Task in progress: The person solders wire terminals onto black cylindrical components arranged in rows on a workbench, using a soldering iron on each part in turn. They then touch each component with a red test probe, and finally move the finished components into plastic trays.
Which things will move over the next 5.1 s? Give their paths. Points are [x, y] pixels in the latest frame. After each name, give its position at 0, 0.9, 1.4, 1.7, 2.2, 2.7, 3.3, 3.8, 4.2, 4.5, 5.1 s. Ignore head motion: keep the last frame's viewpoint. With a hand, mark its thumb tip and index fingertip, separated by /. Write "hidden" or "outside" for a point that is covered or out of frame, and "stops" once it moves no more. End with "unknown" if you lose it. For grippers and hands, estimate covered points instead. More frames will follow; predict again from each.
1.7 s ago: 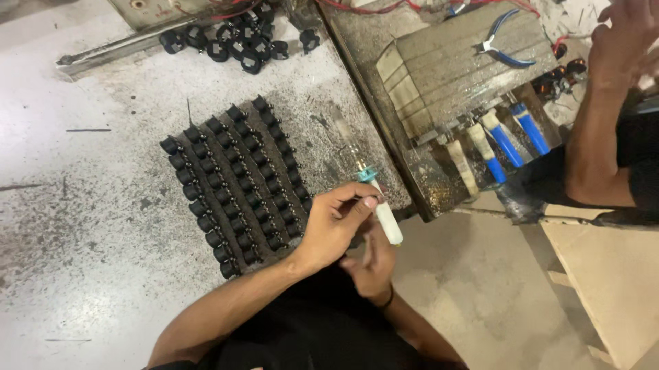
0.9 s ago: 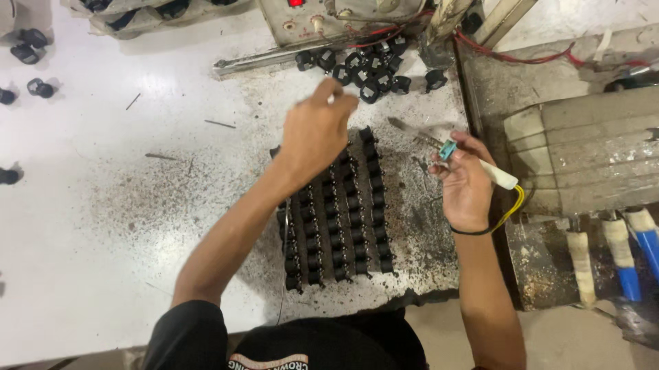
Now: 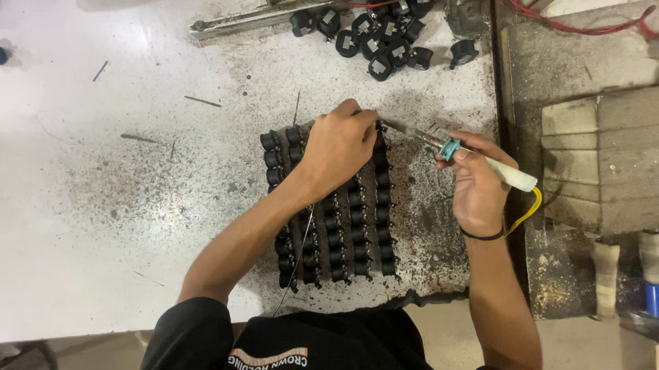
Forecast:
white soldering iron with teal collar: [450, 150] [446, 147] [445, 149] [447, 147] [442, 148] [455, 169] [449, 164] [450, 164] [446, 165] [446, 164] [448, 188]
thin solder wire: [309, 224] [303, 221] [302, 218] [304, 220] [305, 219] [305, 235] [304, 230] [303, 229] [301, 228] [303, 223] [303, 243]
left hand: [369, 127]/[374, 119] [365, 122]/[370, 118] [366, 121]/[368, 123] [364, 121]/[367, 118] [369, 118]/[368, 118] [367, 141]/[373, 134] [367, 140]/[374, 135] [368, 140]/[376, 134] [366, 140]/[367, 140] [371, 133]/[369, 132] [367, 159]/[376, 151]
right hand: [466, 154]/[460, 139] [461, 152]/[456, 138] [463, 153]/[459, 137] [459, 154]/[453, 136] [453, 156]/[448, 136] [469, 176]/[463, 160] [466, 168]/[457, 154] [468, 169]/[461, 155] [466, 168]/[460, 155] [469, 168]/[462, 155] [465, 192]/[459, 177]

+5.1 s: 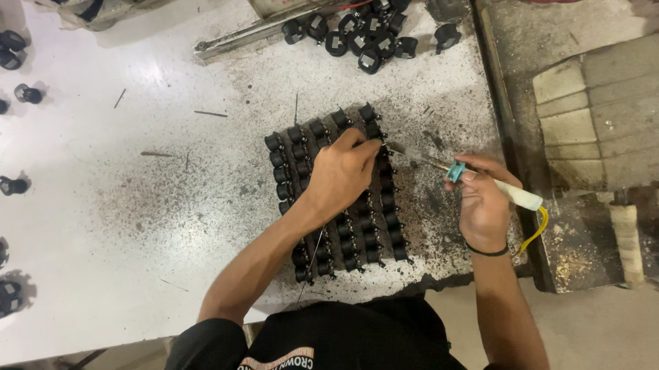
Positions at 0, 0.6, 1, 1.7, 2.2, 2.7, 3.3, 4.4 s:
white soldering iron with teal collar: [456, 172] [456, 167] [463, 168] [470, 170] [462, 193] [459, 192] [465, 191] [460, 218]
thin solder wire: [319, 238] [321, 239] [320, 239] [319, 238] [322, 258] [320, 261] [317, 261] [306, 289]
left hand: [372, 152]/[380, 143] [374, 154]/[380, 145] [374, 152]/[384, 143] [376, 145]/[374, 144] [375, 176]/[383, 164] [375, 177]/[383, 166] [376, 172]/[381, 165] [380, 192]/[383, 185]
right hand: [473, 174]/[466, 160] [474, 169]/[466, 158] [482, 171]/[474, 158] [488, 176]/[480, 162] [480, 200]/[471, 184] [477, 195]/[466, 181] [478, 195]/[467, 179] [474, 224]/[470, 209]

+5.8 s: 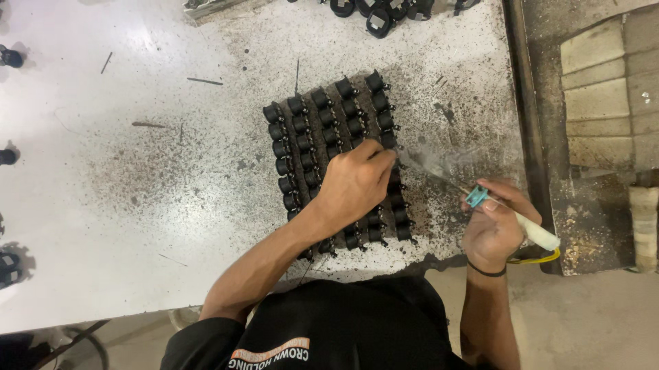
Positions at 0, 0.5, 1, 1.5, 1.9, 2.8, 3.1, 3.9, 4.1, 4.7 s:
white soldering iron with teal collar: [476, 196] [496, 203] [474, 225] [475, 226] [478, 226] [508, 236] [481, 244] stops
thin solder wire: [310, 265] [310, 269] [403, 177] hidden hidden hidden hidden hidden hidden hidden
left hand: [387, 164]/[392, 158] [379, 169]/[387, 156] [382, 195]/[397, 173] [389, 196]/[397, 180] [388, 193]/[399, 178] [383, 189]/[380, 183] [387, 216]/[398, 197] [392, 215]/[397, 196] [391, 216]/[397, 198] [389, 210]/[398, 197]
right hand: [489, 206]/[481, 189] [511, 215]/[503, 197] [489, 235]/[485, 213] [491, 234]/[485, 212] [494, 234]/[490, 213] [524, 244]/[519, 226] [496, 254]/[492, 234] [496, 247]/[490, 225] [497, 249]/[491, 228] [492, 247]/[487, 227]

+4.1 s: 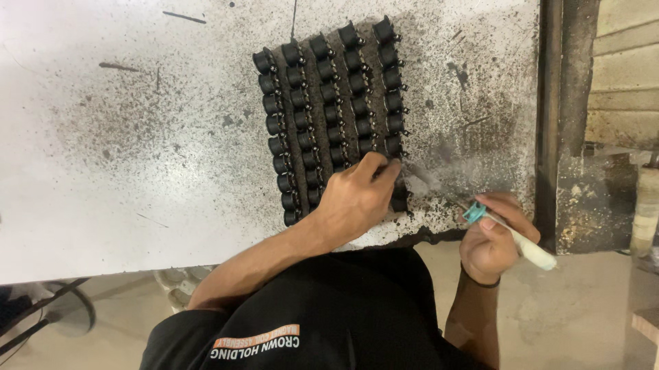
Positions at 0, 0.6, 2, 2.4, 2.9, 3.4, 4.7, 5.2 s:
white soldering iron with teal collar: [475, 213] [475, 213] [481, 239] [481, 239] [484, 245] [471, 263] [473, 266] [471, 275]
left hand: [388, 182]/[396, 164] [386, 177]/[397, 163] [384, 206]/[397, 184] [384, 207]/[397, 183] [386, 204]/[396, 187] [386, 227]/[399, 201] [381, 223]/[396, 202] [385, 221]/[396, 202]
right hand: [493, 222]/[489, 200] [488, 219]/[485, 199] [489, 251]/[490, 228] [491, 250]/[489, 225] [501, 252]/[500, 231] [487, 274]/[486, 250] [482, 278]/[485, 263] [478, 279]/[485, 259]

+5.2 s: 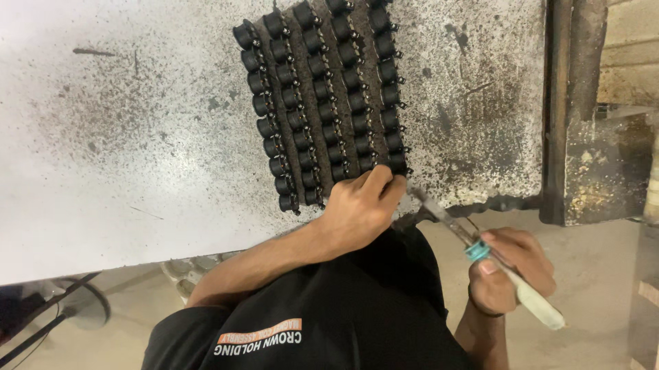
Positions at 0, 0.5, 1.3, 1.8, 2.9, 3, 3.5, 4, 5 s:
white soldering iron with teal collar: [478, 251] [524, 260] [638, 150] stops
left hand: [387, 200]/[398, 180] [386, 202]/[394, 186] [239, 215]/[236, 214] [233, 210]/[227, 205] [228, 218]/[226, 216] [225, 218]/[223, 215] [234, 213]/[229, 213] [239, 218]/[234, 213] [233, 209]/[231, 207]
right hand: [485, 255]/[492, 234] [546, 273]/[548, 251] outside unknown

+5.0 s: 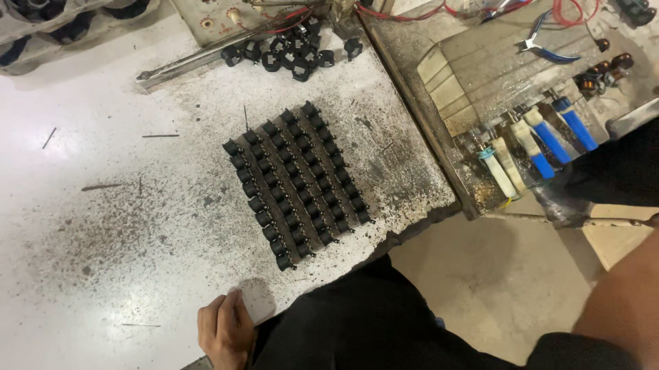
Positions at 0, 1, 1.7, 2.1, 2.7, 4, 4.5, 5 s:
test probe with red leads: hidden hidden [428, 183] [410, 203] [415, 200] [386, 154] [384, 140] [375, 126]
right hand: [617, 118]/[616, 109] [532, 38]/[534, 28] [416, 190]/[416, 180] [399, 212]/[398, 203] [402, 207]/[400, 199] [377, 164]/[376, 159] [375, 147]/[377, 141] [368, 135]/[368, 130]

